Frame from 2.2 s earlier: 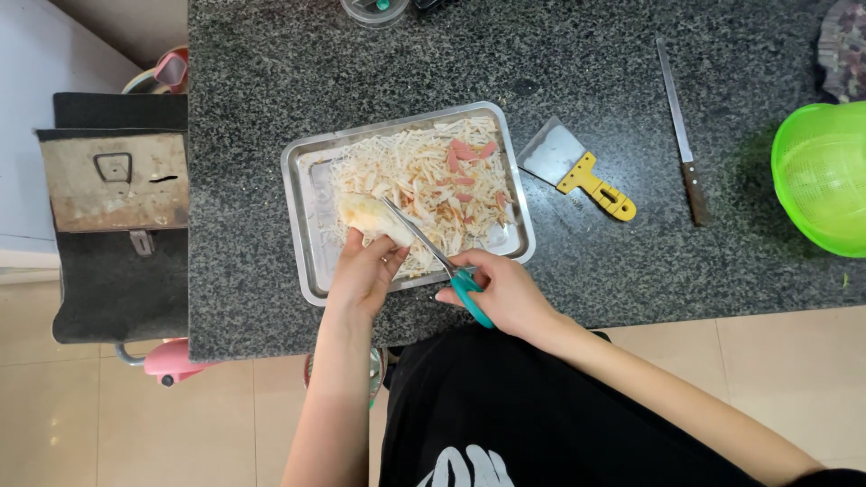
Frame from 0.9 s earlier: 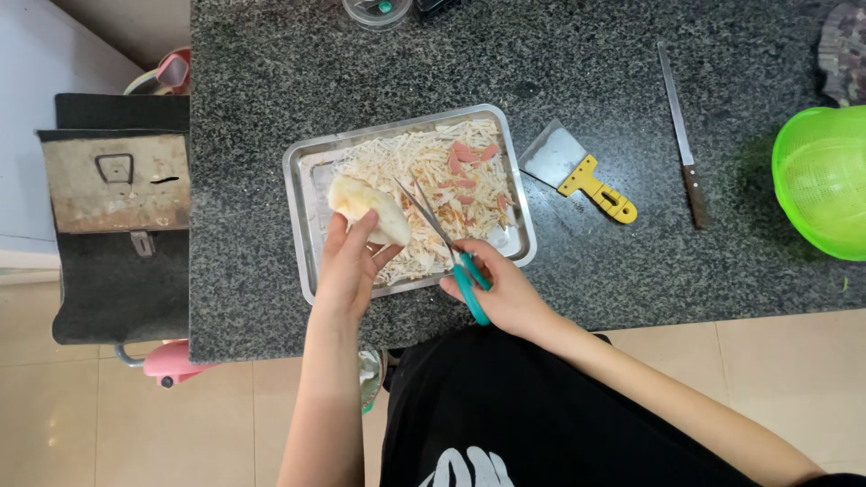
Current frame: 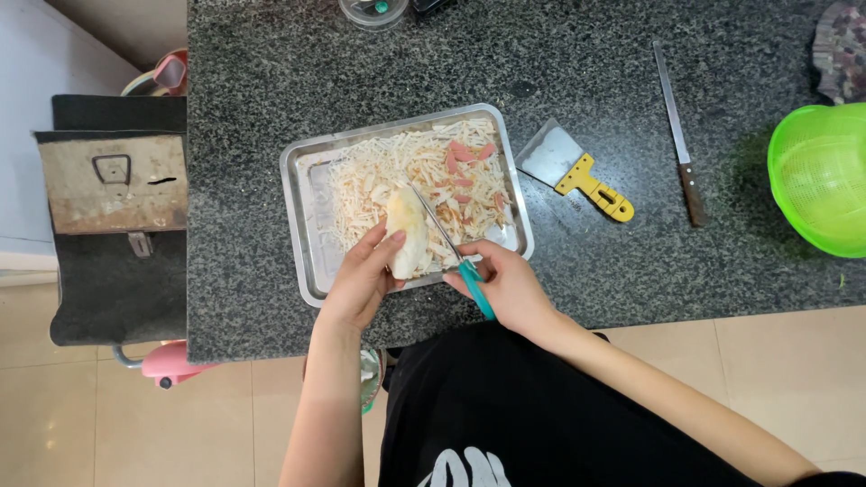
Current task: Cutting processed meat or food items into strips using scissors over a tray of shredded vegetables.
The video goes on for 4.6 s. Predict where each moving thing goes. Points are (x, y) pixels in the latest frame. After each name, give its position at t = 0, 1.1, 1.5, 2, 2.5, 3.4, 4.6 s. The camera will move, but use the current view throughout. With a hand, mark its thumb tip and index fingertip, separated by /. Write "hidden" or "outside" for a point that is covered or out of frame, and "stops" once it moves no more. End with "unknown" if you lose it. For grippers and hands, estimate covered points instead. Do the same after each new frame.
teal-handled scissors: (456, 254) (449, 254) (454, 250) (450, 247) (436, 254) (441, 244) (445, 252)
large pale food chunk: (406, 233) (405, 235) (419, 251) (406, 234) (385, 228) (404, 238) (405, 237)
left hand: (403, 232)/(401, 218) (403, 233)/(390, 212) (422, 250)/(412, 219) (412, 237)/(388, 209) (381, 222)/(360, 211) (406, 239)/(380, 212) (411, 244)/(388, 210)
right hand: (448, 281)/(456, 254) (435, 293)/(452, 257) (440, 299)/(459, 261) (436, 293)/(458, 252) (454, 290)/(442, 243) (456, 289)/(449, 245) (463, 286)/(451, 250)

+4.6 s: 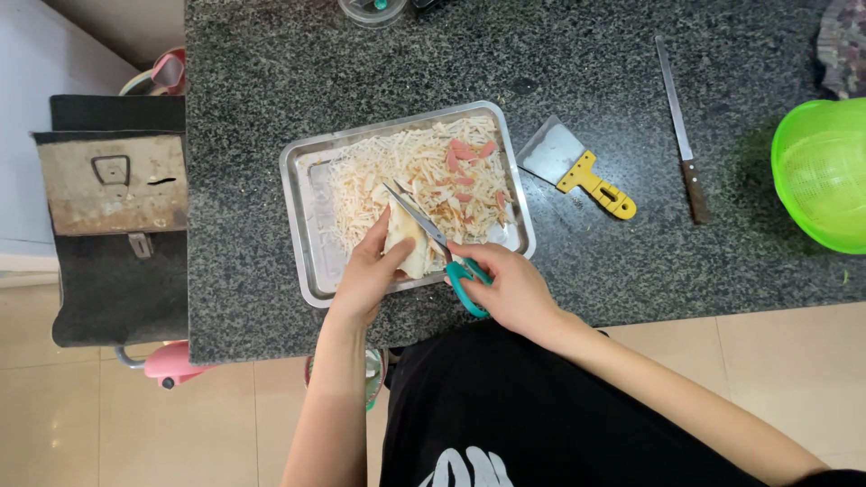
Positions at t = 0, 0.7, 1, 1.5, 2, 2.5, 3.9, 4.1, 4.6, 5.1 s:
teal-handled scissors: (445, 250) (438, 247) (441, 251) (440, 251) (446, 256) (453, 254) (496, 217) (493, 209) (497, 208) (500, 214)
large pale food chunk: (405, 235) (394, 227) (394, 228) (400, 235) (408, 248) (391, 246) (359, 214) stops
left hand: (411, 242)/(387, 208) (401, 236)/(377, 211) (403, 237)/(381, 211) (404, 241)/(386, 218) (413, 251)/(394, 221) (394, 248)/(372, 224) (458, 178)/(451, 177) (464, 185)/(460, 181) (465, 180)/(461, 180) (468, 187)/(465, 183)
right hand: (463, 284)/(451, 248) (445, 296)/(444, 247) (458, 291)/(447, 250) (453, 295)/(443, 252) (463, 294)/(450, 259) (465, 292)/(454, 255) (492, 240)/(491, 225) (489, 229)/(489, 218) (490, 230)/(493, 218) (494, 237)/(499, 222)

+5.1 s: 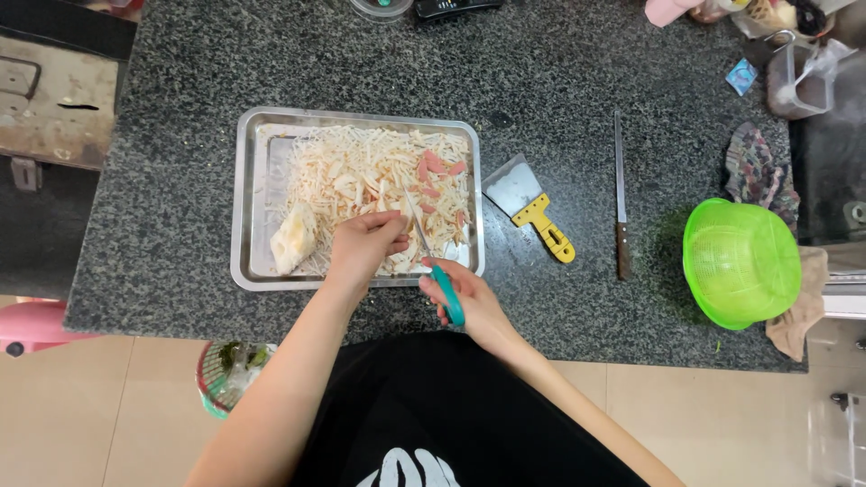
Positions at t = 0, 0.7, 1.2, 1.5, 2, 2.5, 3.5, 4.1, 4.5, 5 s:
pale food slice: (405, 210) (414, 213) (412, 211) (409, 208) (404, 207) (404, 208) (398, 208) (392, 208) (382, 209) hidden
left hand: (403, 223)/(398, 217) (408, 221)/(402, 217) (408, 223)/(400, 212) (406, 221)/(397, 211) (403, 221)/(392, 211) (403, 222)/(390, 209) (400, 222)/(387, 208) (395, 225)/(379, 211) (390, 221)/(377, 209) (367, 209)/(353, 188)
right hand: (422, 280)/(425, 264) (420, 288)/(430, 266) (427, 291)/(436, 268) (419, 289)/(430, 268) (423, 291)/(436, 265) (424, 294)/(439, 266) (428, 297)/(438, 270) (432, 301)/(442, 271) (421, 300)/(436, 261) (424, 287)/(449, 256)

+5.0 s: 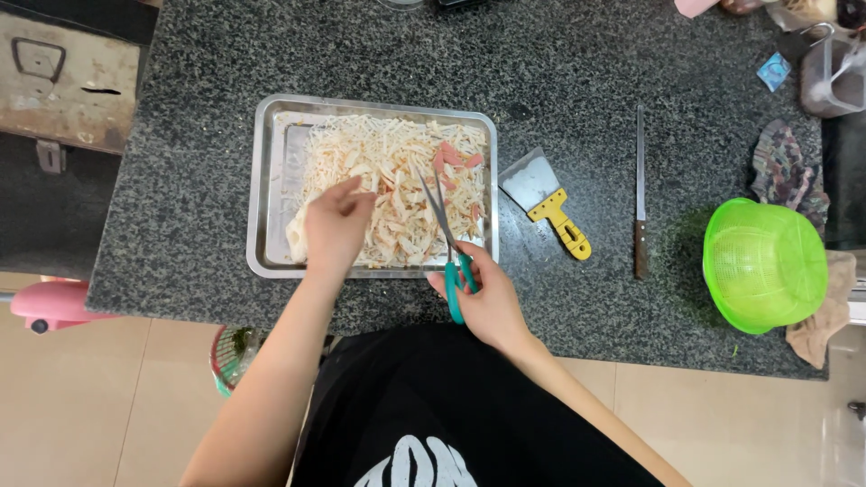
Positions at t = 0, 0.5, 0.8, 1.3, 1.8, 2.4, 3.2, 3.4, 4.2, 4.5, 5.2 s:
teal-handled scissors: (451, 242) (453, 245) (452, 248) (438, 258) (437, 257) (435, 259) (437, 254) (436, 254) (420, 259) (419, 258) (418, 269)
large pale food chunk: (298, 233) (298, 233) (298, 233) (298, 233) (298, 233) (298, 233) (327, 224) (336, 212) (358, 209) (359, 207) (348, 208)
left hand: (374, 201)/(361, 179) (401, 242)/(405, 238) (394, 244)/(389, 236) (412, 209)/(410, 210) (405, 205)/(402, 209) (395, 209)/(387, 203) (326, 241)/(308, 233) (327, 231)/(312, 216) (349, 216)/(349, 188) (346, 211)/(352, 185) (347, 204)/(350, 180)
right hand: (429, 282)/(454, 252) (440, 274)/(457, 254) (441, 277)/(454, 255) (431, 287)/(438, 258) (430, 288)/(440, 254) (434, 291)/(440, 262) (431, 285)/(441, 260) (428, 289)/(439, 258) (413, 309)/(429, 255) (413, 308)/(426, 259) (418, 308)/(423, 268)

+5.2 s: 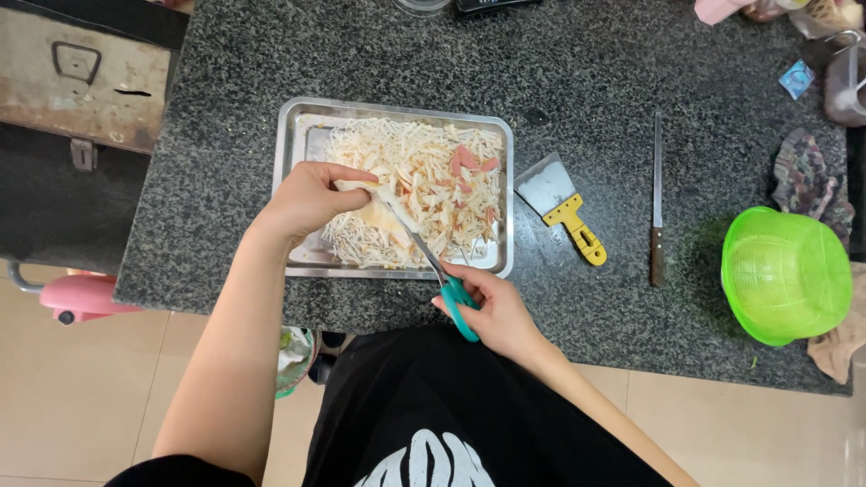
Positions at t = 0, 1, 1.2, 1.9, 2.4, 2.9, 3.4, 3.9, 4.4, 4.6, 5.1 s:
teal-handled scissors: (437, 266) (447, 260) (466, 251) (460, 252) (450, 256) (455, 249) (453, 250) (450, 253) stops
large pale food chunk: (371, 202) (347, 221) (345, 214) (332, 198) stops
long pale food slice: hidden (387, 201) (387, 201) (387, 187) (404, 174) (421, 191) (423, 202) (419, 206) (411, 194) stops
left hand: (369, 201)/(372, 178) (343, 222)/(334, 198) (334, 197)/(335, 185) (394, 207)/(385, 194) (408, 166)/(382, 147) (421, 193)/(414, 177) (423, 201)/(414, 195) (419, 201)/(414, 193) (412, 199)/(406, 190) (414, 200)/(408, 191) (406, 189)/(398, 182)
right hand: (436, 305)/(443, 266) (439, 295)/(450, 260) (452, 275)/(463, 252) (449, 281)/(458, 255) (444, 288)/(452, 256) (445, 284)/(458, 250) (448, 283)/(458, 253) (444, 288)/(453, 258) (440, 292)/(450, 252) stops

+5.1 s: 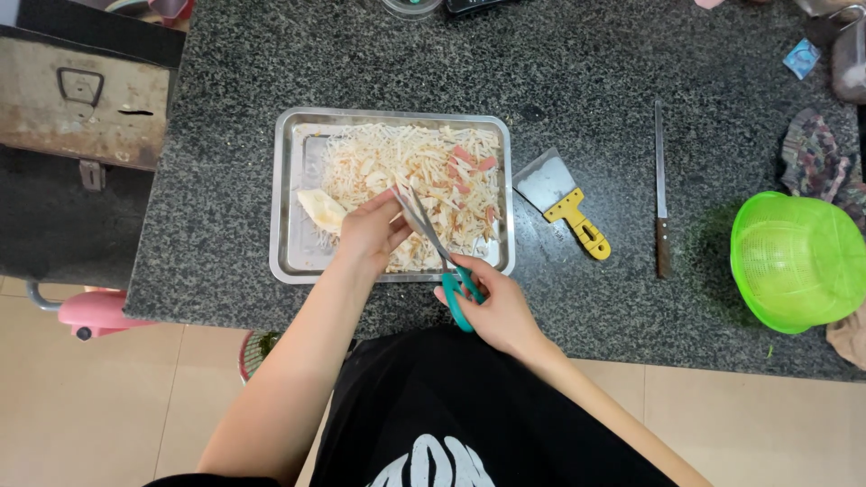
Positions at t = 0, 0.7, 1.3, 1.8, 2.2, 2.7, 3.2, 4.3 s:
left hand: (405, 194)/(398, 188) (414, 205)/(405, 194) (408, 204)/(397, 190) (403, 202)/(396, 190) (403, 203)/(393, 192) (403, 199)/(393, 189) (401, 199)/(390, 189) (396, 206)/(380, 194)
right hand: (438, 297)/(449, 260) (444, 294)/(448, 257) (451, 297)/(449, 258) (450, 300)/(447, 259) (447, 300)/(448, 255) (445, 298)/(449, 254) (448, 298)/(450, 256) (459, 296)/(451, 259)

